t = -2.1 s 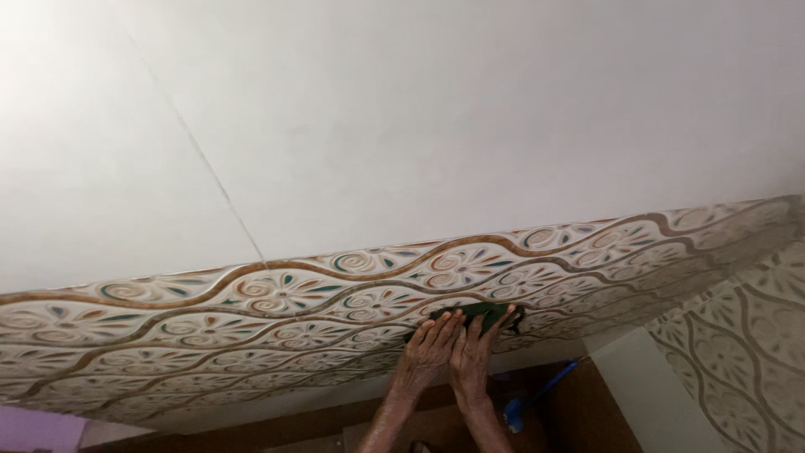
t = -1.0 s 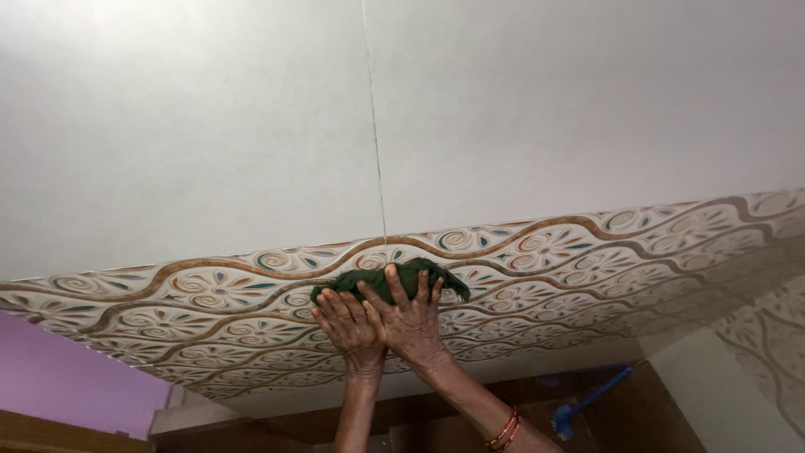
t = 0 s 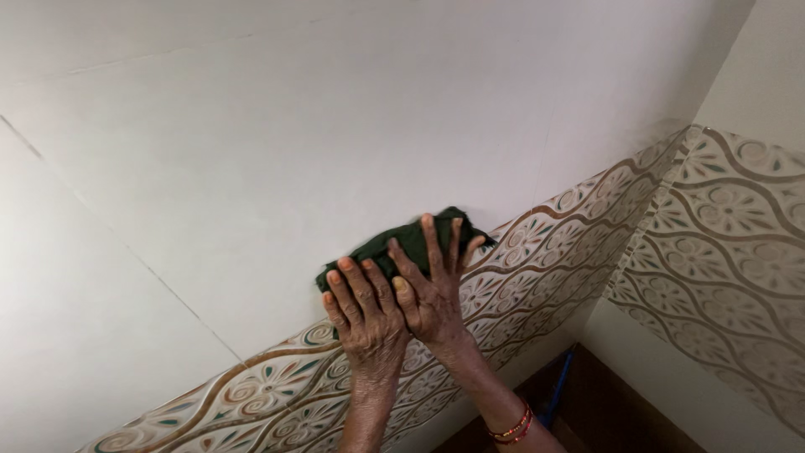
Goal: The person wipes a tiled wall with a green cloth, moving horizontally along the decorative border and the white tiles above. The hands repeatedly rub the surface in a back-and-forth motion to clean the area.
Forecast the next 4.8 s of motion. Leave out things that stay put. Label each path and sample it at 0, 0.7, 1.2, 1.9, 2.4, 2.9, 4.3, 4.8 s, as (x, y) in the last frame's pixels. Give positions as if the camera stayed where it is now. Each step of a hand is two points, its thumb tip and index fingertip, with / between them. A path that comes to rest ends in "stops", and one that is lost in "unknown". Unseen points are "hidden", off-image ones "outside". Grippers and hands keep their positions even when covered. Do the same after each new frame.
dark green cloth: (402, 247) (427, 223) (486, 189) (448, 319) (503, 327) (461, 372) (482, 373) (450, 397)
left hand: (391, 287)/(365, 260) (414, 269)/(387, 241) (468, 228)/(470, 190) (441, 356)/(427, 334) (493, 365)/(496, 336) (446, 404)/(453, 381) (480, 402)/(495, 378) (451, 413)/(469, 386)
right hand: (396, 280)/(388, 241) (420, 260)/(411, 220) (488, 217)/(500, 170) (445, 341)/(448, 310) (501, 347)/(514, 318) (451, 384)/(471, 356) (465, 416)/(486, 393) (440, 416)/(460, 398)

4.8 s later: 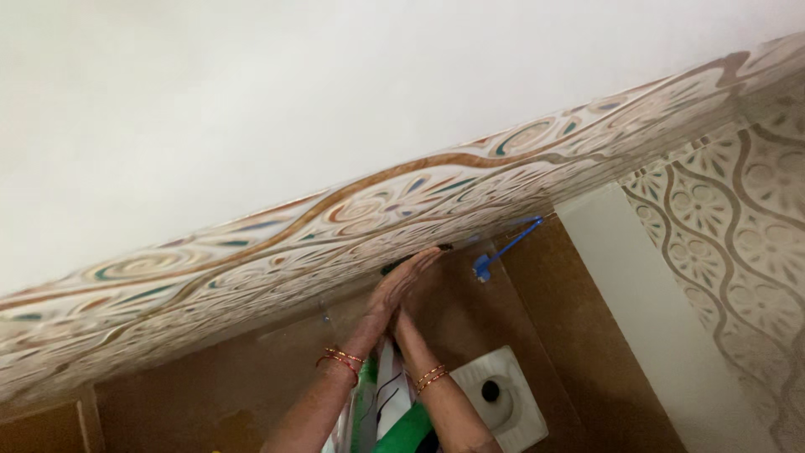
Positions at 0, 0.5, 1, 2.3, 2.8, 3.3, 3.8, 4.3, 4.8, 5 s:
dark green cloth: (415, 258) (378, 247) (273, 183) (384, 92) outside (533, 91) (423, 156) (497, 187) (389, 232) (372, 212)
left hand: (411, 272)/(439, 256) (377, 278)/(401, 247) (263, 235)/(231, 201) (360, 153)/(351, 106) outside (474, 161)/(507, 112) (401, 197)/(398, 168) (470, 225)/(488, 192) (365, 256)/(370, 236) (356, 238)/(351, 214)
right hand: (398, 270)/(423, 260) (364, 264)/(390, 245) (254, 210)/(233, 180) (366, 125)/(365, 76) unknown

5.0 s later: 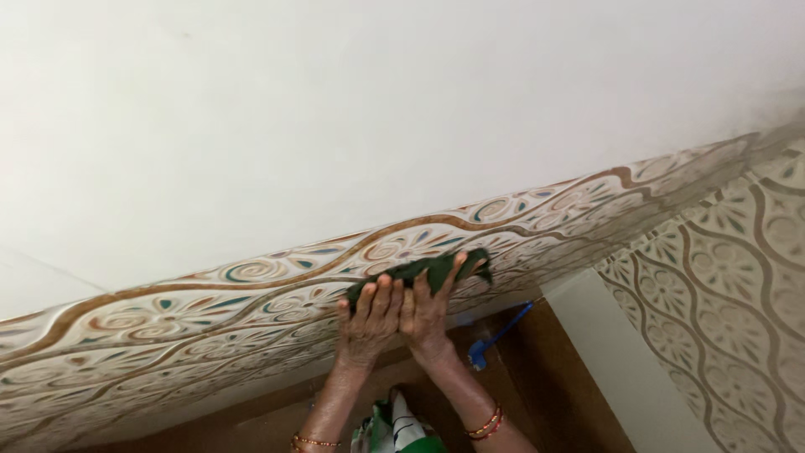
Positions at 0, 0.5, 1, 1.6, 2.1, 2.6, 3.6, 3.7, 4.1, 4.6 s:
dark green cloth: (418, 273) (455, 256) (386, 279) (399, 219) (596, 153) (593, 215) (467, 257) (477, 245) (372, 292) (385, 263)
left hand: (400, 296)/(399, 276) (445, 280)/(460, 257) (368, 302)/(374, 281) (377, 250)/(355, 230) (551, 202)/(580, 159) (558, 254)/(591, 219) (445, 287)/(454, 260) (448, 277)/(458, 250) (354, 316)/(345, 302) (366, 294)/(367, 269)
right hand: (409, 289)/(421, 266) (453, 270)/(484, 246) (377, 293)/(394, 270) (383, 244)/(381, 214) (590, 192)/(626, 140) (571, 243)/(601, 216) (459, 267)/(489, 247) (463, 261)/(495, 237) (358, 304)/(369, 289) (375, 282)/(395, 258)

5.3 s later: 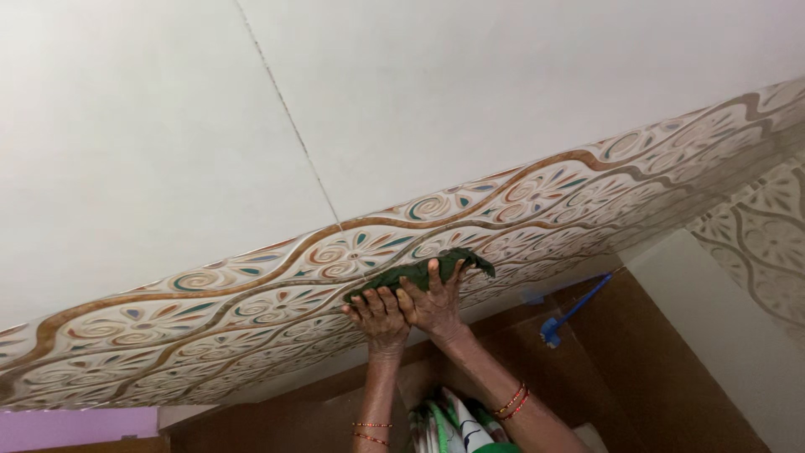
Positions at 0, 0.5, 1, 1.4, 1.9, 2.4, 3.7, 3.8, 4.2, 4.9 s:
dark green cloth: (418, 276) (423, 207) (542, 213) (530, 188) (607, 173) (559, 167) (583, 231) (587, 233) (547, 276) (536, 268)
left hand: (399, 293)/(382, 287) (409, 231)/(367, 229) (509, 245)/(510, 216) (504, 225)/(487, 195) (563, 210)/(575, 176) (528, 206)/(512, 172) (561, 263)/(576, 234) (567, 267)/(583, 240) (521, 304)/(541, 285) (508, 297)/(535, 279)
right hand: (401, 290)/(400, 275) (401, 239)/(398, 206) (542, 239)/(570, 214) (523, 216)/(533, 186) (609, 207)/(656, 161) (558, 193)/(586, 153) (555, 244)/(601, 228) (542, 251)/(585, 237) (521, 287)/(554, 272) (502, 274)/(541, 263)

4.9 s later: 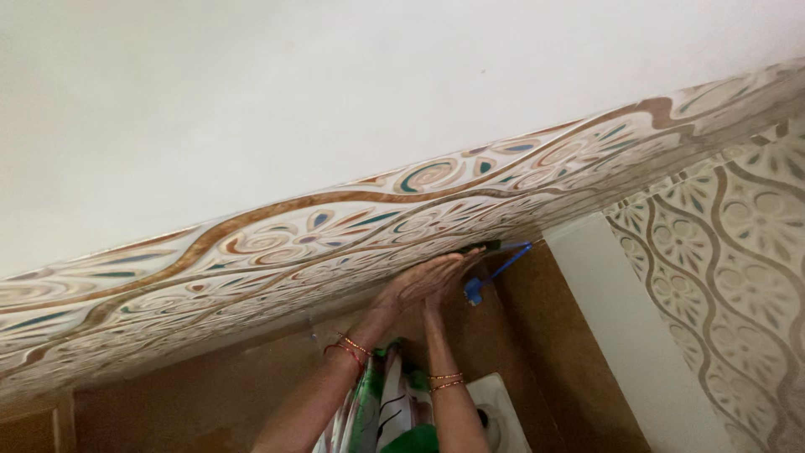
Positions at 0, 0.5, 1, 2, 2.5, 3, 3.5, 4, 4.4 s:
dark green cloth: (465, 252) (421, 269) (325, 289) (204, 170) (399, 131) (409, 59) (502, 117) outside (704, 6)
left hand: (432, 279)/(461, 263) (395, 292)/(424, 275) (322, 310)/(349, 292) (243, 221)/(161, 212) (373, 175)/(360, 136) (380, 135)/(333, 85) (441, 167)/(454, 125) (471, 102)/(501, 25) (565, 95)/(649, 6)
right hand: (432, 254)/(473, 246) (389, 275)/(425, 262) (315, 301)/(351, 283) (167, 216)/(125, 183) (380, 153)/(409, 132) (367, 103)/(374, 36) (484, 149)/(530, 101) (523, 41)/outside (657, 50)/outside

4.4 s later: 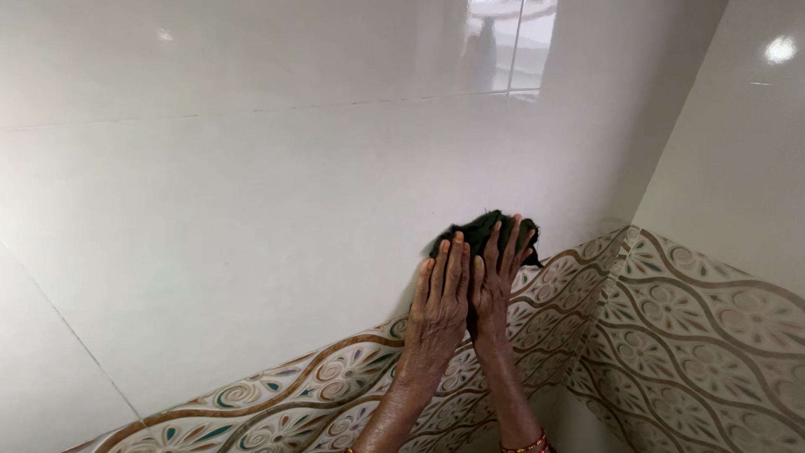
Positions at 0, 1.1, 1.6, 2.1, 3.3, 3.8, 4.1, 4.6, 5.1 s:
dark green cloth: (483, 240) (524, 194) (510, 301) (441, 426) (440, 442) (405, 377) (452, 355) outside (447, 432)
left hand: (455, 283)/(463, 245) (497, 250)/(504, 202) (490, 352)/(501, 314) outside/(428, 438) outside (383, 430)/(374, 403) (438, 399)/(438, 369) outside outside/(432, 447)
right hand: (477, 257)/(498, 221) (519, 213)/(537, 172) (509, 320)/(539, 287) (441, 439)/(455, 407) outside/(453, 425) (390, 400)/(393, 367) (452, 373)/(464, 338) outside/(462, 433) (438, 447)/(459, 420)

